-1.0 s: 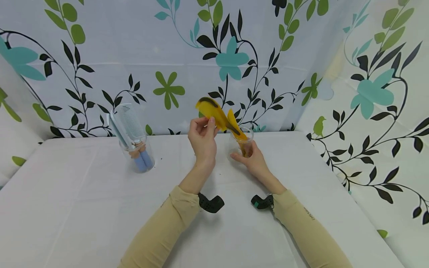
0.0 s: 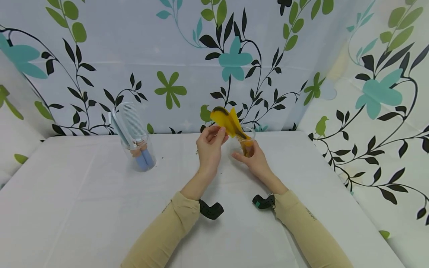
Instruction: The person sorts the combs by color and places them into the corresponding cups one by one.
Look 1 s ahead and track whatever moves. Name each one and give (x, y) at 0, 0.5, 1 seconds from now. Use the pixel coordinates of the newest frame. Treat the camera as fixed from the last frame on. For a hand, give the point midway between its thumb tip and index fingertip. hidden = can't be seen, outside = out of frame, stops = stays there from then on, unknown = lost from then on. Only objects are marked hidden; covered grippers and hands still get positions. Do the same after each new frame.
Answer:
yellow comb with a dark stripe: (234, 129) (241, 133) (241, 133)

